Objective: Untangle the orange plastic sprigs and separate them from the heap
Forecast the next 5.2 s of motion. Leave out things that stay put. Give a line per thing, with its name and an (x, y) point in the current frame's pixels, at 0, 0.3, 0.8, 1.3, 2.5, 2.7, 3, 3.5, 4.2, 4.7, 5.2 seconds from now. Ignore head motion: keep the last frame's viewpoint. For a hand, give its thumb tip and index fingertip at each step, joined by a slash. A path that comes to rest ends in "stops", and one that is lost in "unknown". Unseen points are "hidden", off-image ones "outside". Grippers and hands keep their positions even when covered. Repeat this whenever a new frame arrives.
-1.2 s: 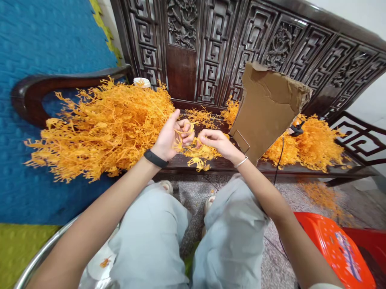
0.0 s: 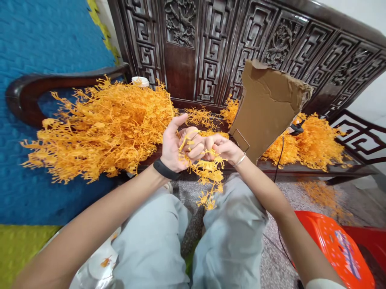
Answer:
orange plastic branching sprig: (204, 167) (204, 167) (198, 163) (197, 155) (192, 152) (190, 153) (192, 156) (196, 150) (197, 169) (194, 171) (193, 173)
left hand: (183, 113)/(179, 141) (183, 117)/(176, 143) (180, 108)/(180, 138) (179, 110)/(176, 134) (179, 113)/(177, 130) (183, 118)/(179, 129) (198, 122)/(196, 133) (209, 142)/(205, 145) (209, 135)/(202, 146) (209, 134)/(206, 143) (205, 121)/(197, 143)
right hand: (215, 150)/(213, 156) (216, 150)/(216, 156) (215, 118)/(211, 126) (218, 132)/(219, 133) (217, 142)/(201, 139) (204, 154)/(199, 141) (207, 137)/(207, 137) (205, 138)/(205, 135) (207, 138)/(210, 141) (208, 136)/(210, 138) (216, 134)/(217, 136)

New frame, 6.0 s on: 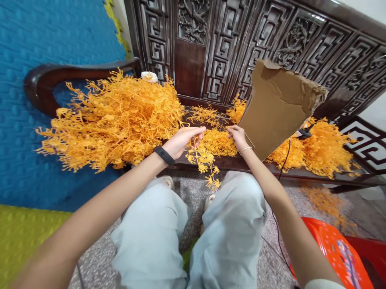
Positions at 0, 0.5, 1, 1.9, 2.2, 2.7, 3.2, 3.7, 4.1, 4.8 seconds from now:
orange plastic branching sprig: (203, 158) (201, 155) (200, 153) (203, 149) (202, 147) (198, 141) (200, 148) (189, 169) (183, 165) (196, 163)
left hand: (208, 129)/(202, 138) (205, 127)/(199, 136) (201, 124)/(196, 133) (208, 131)/(200, 136) (211, 136)/(195, 138) (207, 134)/(193, 135) (208, 128)/(201, 137) (207, 115)/(190, 140) (208, 116)/(187, 140) (218, 142)/(202, 153)
right hand: (228, 129)/(228, 129) (233, 136)/(232, 136) (231, 132)/(233, 127) (206, 141)/(208, 139) (207, 135)/(210, 134) (206, 130)/(206, 130) (202, 136)/(206, 137) (208, 137)/(212, 139) (215, 137)/(216, 138) (227, 128)/(225, 126)

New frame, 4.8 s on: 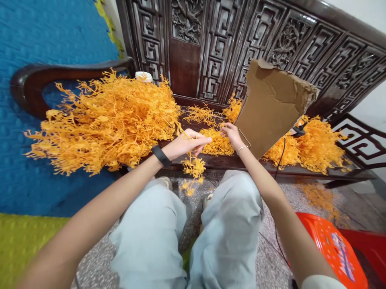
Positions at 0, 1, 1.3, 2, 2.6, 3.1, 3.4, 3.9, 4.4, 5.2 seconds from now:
orange plastic branching sprig: (192, 163) (194, 146) (195, 144) (198, 144) (194, 142) (190, 140) (191, 141) (190, 139) (189, 142) (194, 138)
left hand: (214, 142)/(198, 153) (195, 124)/(196, 134) (194, 119)/(196, 130) (206, 140)/(198, 142) (204, 143)/(199, 144) (203, 139)/(197, 142) (202, 142)/(194, 141) (199, 144)/(191, 143) (197, 145)/(190, 144) (202, 141)/(193, 138)
right hand: (223, 128)/(221, 126) (228, 132)/(229, 127) (205, 135)/(200, 138) (198, 131)/(201, 134) (199, 130)/(201, 134) (200, 128)/(205, 131) (198, 133)/(199, 134) (199, 136)/(203, 137) (193, 143)/(197, 142) (202, 133)/(203, 135)

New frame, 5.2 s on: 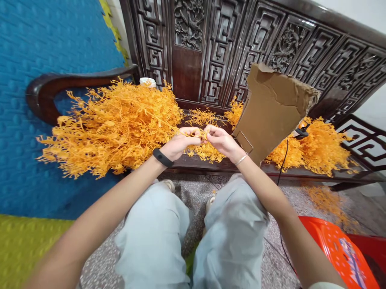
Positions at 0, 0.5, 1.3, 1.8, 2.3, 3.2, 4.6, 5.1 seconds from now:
orange plastic branching sprig: (197, 141) (204, 155) (199, 147) (201, 146) (199, 142) (208, 147) (207, 159) (217, 156)
left hand: (204, 144)/(196, 141) (210, 153)/(201, 151) (206, 145)/(198, 147) (207, 143)/(198, 146) (211, 143)/(194, 140) (209, 137)/(204, 133) (217, 137)/(201, 146) (232, 146)/(225, 155)
right hand: (205, 136)/(205, 137) (223, 122)/(225, 123) unknown

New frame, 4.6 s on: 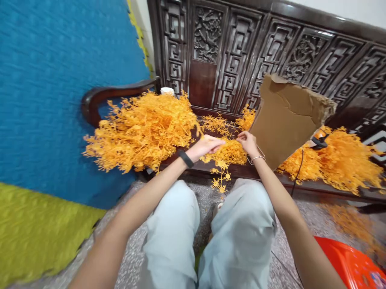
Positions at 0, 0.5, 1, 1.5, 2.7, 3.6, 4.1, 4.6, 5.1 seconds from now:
orange plastic branching sprig: (218, 163) (228, 161) (234, 149) (218, 151) (212, 153) (217, 154) (219, 158) (214, 156) (216, 159)
left hand: (228, 143)/(213, 150) (243, 152)/(235, 160) (246, 125)/(240, 138) (227, 134)/(220, 137) (220, 147)/(214, 152) (228, 154)/(223, 155) (227, 148)/(219, 150) (222, 137)/(212, 143) (227, 146)/(218, 150)

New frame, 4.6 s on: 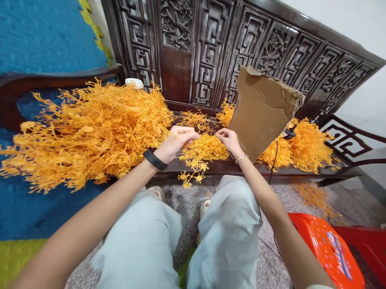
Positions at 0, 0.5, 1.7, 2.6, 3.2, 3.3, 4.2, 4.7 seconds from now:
orange plastic branching sprig: (192, 158) (195, 161) (197, 159) (194, 173) (190, 172) (189, 170) (201, 163) (200, 155)
left hand: (200, 136)/(189, 143) (206, 145)/(196, 150) (194, 127)/(195, 146) (195, 121)/(186, 141) (188, 119)/(177, 138) (190, 121)/(180, 140) (195, 127)/(191, 140) (193, 127)/(194, 136)
right hand: (216, 134)/(216, 136) (229, 146)/(227, 145) (198, 147)/(198, 149) (198, 144)/(201, 148) (205, 136)/(205, 138) (207, 137)/(206, 139) (212, 147)/(210, 144) (218, 139)/(213, 136)

